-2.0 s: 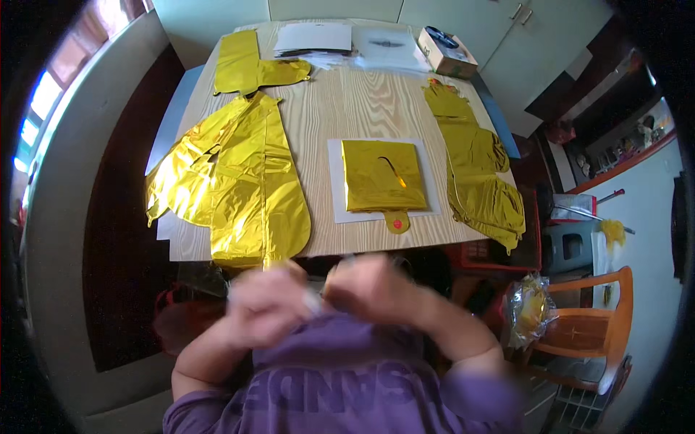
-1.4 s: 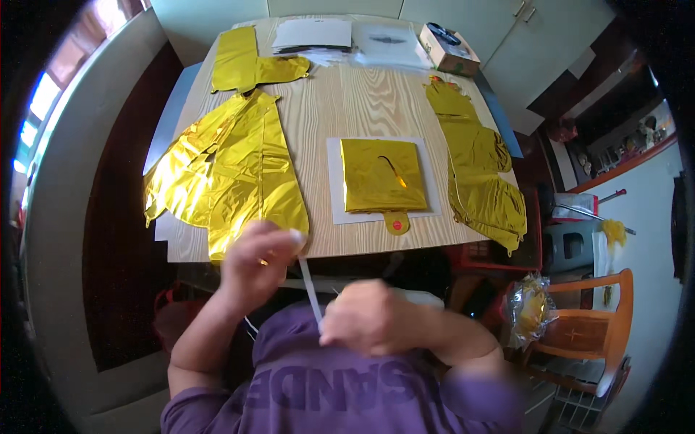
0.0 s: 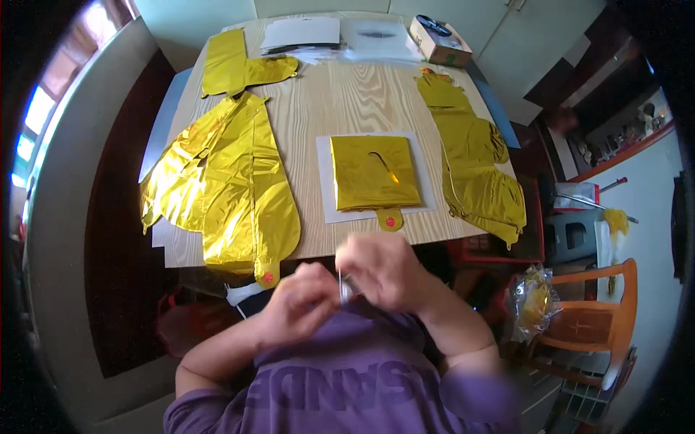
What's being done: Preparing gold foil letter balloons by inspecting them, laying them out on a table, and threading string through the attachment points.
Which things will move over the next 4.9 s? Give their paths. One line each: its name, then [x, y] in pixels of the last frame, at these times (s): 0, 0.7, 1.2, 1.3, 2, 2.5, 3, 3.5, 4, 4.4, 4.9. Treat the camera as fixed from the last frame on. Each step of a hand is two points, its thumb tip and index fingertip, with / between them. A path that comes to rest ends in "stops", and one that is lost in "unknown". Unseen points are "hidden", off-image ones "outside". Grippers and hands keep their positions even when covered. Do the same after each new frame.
white ribbon: [344, 290] [314, 253] [331, 267] [328, 263] [342, 277] [376, 264] [400, 183] [399, 180] [377, 163] [372, 159] [372, 159]
folded gold foil balloon: [375, 173] [375, 173] [375, 173] [375, 173] [375, 173] [375, 173] [376, 166] [376, 164] [382, 160] [379, 161] [385, 147]
left hand: [327, 291]/[335, 290] [312, 263]/[317, 260] [327, 270]/[334, 275] [322, 266]/[331, 271] [336, 282]/[347, 288] [350, 236]/[362, 232] [340, 215]/[358, 187] [349, 189]/[359, 171] [348, 163]/[358, 150] [347, 152]/[353, 141] [354, 139]/[354, 132]
right hand: [341, 271]/[344, 269] [320, 313]/[320, 308] [331, 261]/[342, 259] [335, 263]/[340, 271] [351, 294]/[341, 277] [385, 280]/[391, 271] [405, 191]/[412, 183] [407, 187]/[415, 183] [399, 176]/[400, 181] [403, 237]/[401, 215] [407, 178]/[407, 171]

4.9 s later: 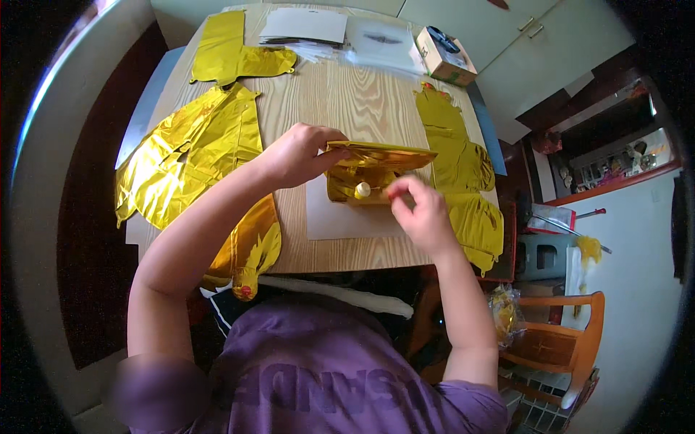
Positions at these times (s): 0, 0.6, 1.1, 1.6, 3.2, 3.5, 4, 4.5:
folded gold foil balloon: [375, 169] [367, 189] [356, 194] [358, 192] stops
clear plastic bag with warning text: hidden hidden hidden hidden [356, 111] [355, 125] [353, 112] [350, 114]
left hand: [342, 155]/[342, 146] [333, 211]/[344, 192] [352, 221]/[348, 157] [351, 227]/[340, 164] [322, 134]/[334, 117] [321, 135]/[325, 124] [331, 125]/[329, 113] [336, 149]/[327, 137]
right hand: [392, 200]/[393, 193] [431, 188]/[432, 171] [363, 199]/[379, 163] [371, 186]/[386, 151] [375, 136]/[379, 126] [364, 157]/[369, 126] [382, 130]/[386, 130] [368, 151]/[369, 152]

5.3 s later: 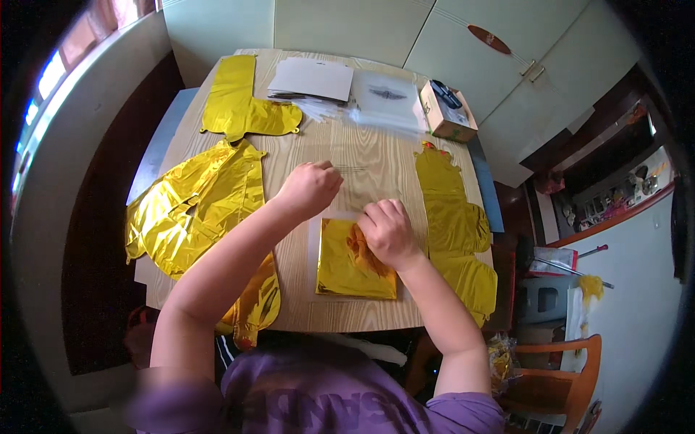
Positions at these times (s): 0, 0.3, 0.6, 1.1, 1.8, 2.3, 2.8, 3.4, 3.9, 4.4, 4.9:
folded gold foil balloon: [355, 259] [355, 259] [355, 257] [349, 306] [352, 328] [358, 333] [359, 327] [354, 331] [356, 317] [334, 325] [322, 371]
white backing card: [355, 256] [355, 256] [355, 254] [355, 304] [356, 327] [362, 330] [363, 324] [360, 328] [363, 317] [340, 322] [328, 371]
clear plastic bag with warning text: [353, 177] [356, 176] [348, 164] [333, 188] [338, 214] [337, 233] [335, 247] [338, 256] [338, 264] [320, 272] [333, 326]
left hand: [336, 186]/[334, 184] [334, 185]/[337, 180] [324, 171]/[325, 168] [327, 220]/[321, 216] [318, 246]/[314, 242] [326, 266]/[320, 262] [319, 288]/[318, 283] [299, 296]/[303, 287] [319, 316]/[334, 299] [296, 306]/[310, 291] [298, 350]/[312, 336]
right hand: [366, 224]/[369, 224] [362, 222]/[363, 211] [369, 230]/[382, 209] [415, 298]/[425, 286] [368, 344]/[366, 330] [378, 346]/[379, 327] [380, 340]/[378, 330] [373, 343]/[370, 338] [372, 335]/[372, 323] [352, 346]/[353, 325] [421, 327]/[392, 318]

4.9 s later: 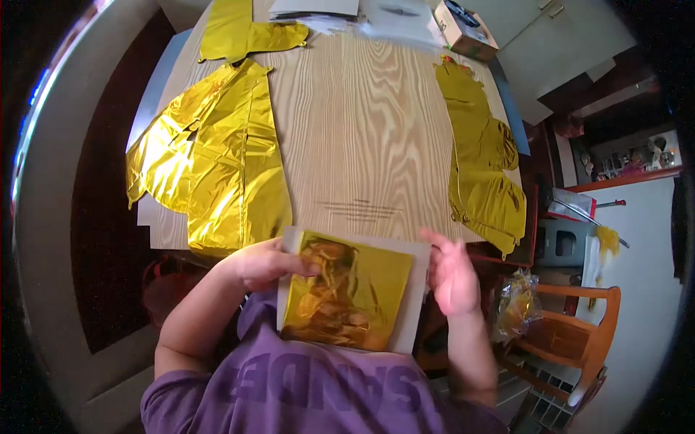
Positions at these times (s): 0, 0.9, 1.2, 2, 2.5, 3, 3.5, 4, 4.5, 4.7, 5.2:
folded gold foil balloon: [345, 293] [340, 252] [344, 269] [350, 221] [351, 213] [359, 210] [360, 206] [373, 210] [372, 209] [368, 208] [367, 200]
white backing card: [353, 292] [338, 250] [339, 263] [349, 233] [350, 223] [357, 215] [358, 211] [369, 216] [368, 215] [366, 211] [365, 203]
clear plastic bag with warning text: [356, 241] [340, 246] [340, 260] [350, 233] [351, 223] [357, 218] [358, 214] [368, 218] [368, 217] [367, 215] [365, 209]
left hand: [317, 271]/[332, 256] [294, 283]/[304, 259] [299, 330]/[276, 246] [306, 289]/[286, 231] [317, 282]/[297, 232] [322, 273]/[309, 234] [318, 270]/[304, 228] [324, 266]/[307, 232] [326, 265]/[325, 257] [331, 271]/[333, 267] [323, 291]/[303, 280]
right hand: [455, 242]/[421, 233] [399, 282]/[392, 259] [385, 314]/[399, 257] [393, 290]/[394, 260] [398, 272]/[398, 262] [394, 269]/[394, 260] [396, 266]/[393, 262] [396, 268]/[379, 258] [381, 270]/[374, 265] [383, 263]/[376, 261] [377, 253]/[370, 257]

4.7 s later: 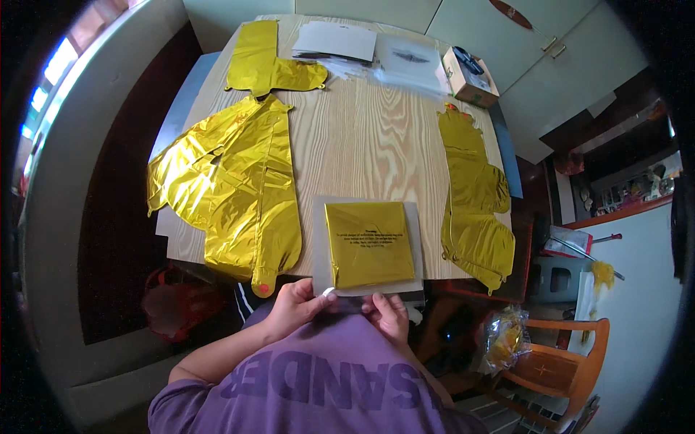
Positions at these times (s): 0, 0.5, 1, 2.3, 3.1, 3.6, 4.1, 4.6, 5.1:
folded gold foil balloon: [369, 244] [368, 237] [360, 228] [352, 215] [349, 223] [347, 222] [351, 221] [348, 220] [344, 217]
white backing card: [367, 246] [366, 240] [359, 234] [353, 221] [353, 222] [351, 219] stops
clear plastic bag with warning text: [367, 250] [366, 244] [359, 236] [353, 224] [353, 222] [351, 220] stops
left hand: [332, 296]/[334, 292] [324, 313]/[306, 302] [352, 280]/[365, 249] [341, 261]/[342, 253] [345, 269]/[346, 255] [339, 271]/[345, 258] [336, 275]/[344, 260] [340, 271]/[341, 259] [341, 256]/[341, 248]
right hand: [378, 293]/[372, 291] [374, 284]/[367, 287] [412, 287]/[425, 279] [348, 284]/[359, 250] [337, 292]/[349, 260] [389, 264]/[393, 249] [347, 84]/[343, 82] [400, 174]/[402, 170] [382, 272]/[386, 272]

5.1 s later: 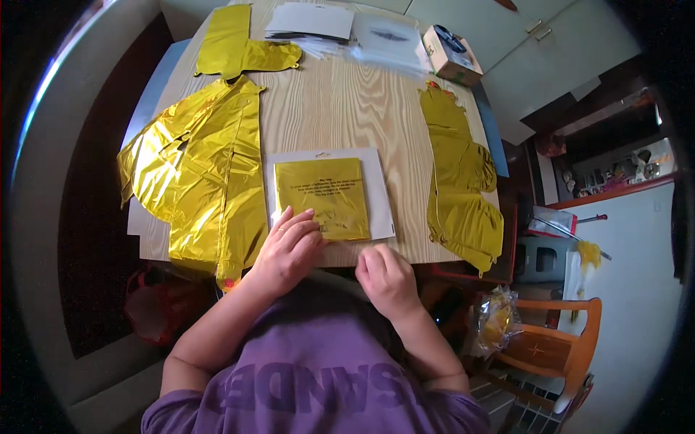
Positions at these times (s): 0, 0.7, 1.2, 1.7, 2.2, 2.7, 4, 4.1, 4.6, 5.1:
folded gold foil balloon: [321, 201] [325, 202] [332, 204] [328, 203] [328, 204] [332, 200] [323, 211] [319, 211] [323, 214] [331, 226]
white backing card: [328, 196] [331, 198] [340, 203] [339, 203] [339, 203] [341, 200] [324, 210] [322, 210] [326, 214] [337, 225]
clear plastic bag with warning text: [328, 199] [331, 201] [340, 205] [339, 206] [339, 207] [341, 203] [324, 210] [322, 210] [326, 215] [337, 225]
thin adhesive liner strip: hidden hidden hidden hidden [393, 267] [368, 305] hidden hidden hidden hidden
left hand: [321, 243]/[319, 234] [324, 250]/[322, 239] [351, 265]/[373, 253] [346, 266]/[370, 253] [347, 266]/[370, 254] [351, 265]/[371, 251] [166, 254]/[160, 253] [170, 263]/[164, 263] [226, 322]/[205, 321] [295, 275]/[299, 267]
right hand: [366, 258]/[370, 258] [373, 243]/[377, 219] [393, 267]/[396, 252] [400, 266]/[405, 266] [399, 267]/[403, 261] [380, 318]/[387, 313] [381, 266]/[384, 257] [377, 261]/[379, 251] [371, 294]/[371, 255] [376, 277]/[379, 267]

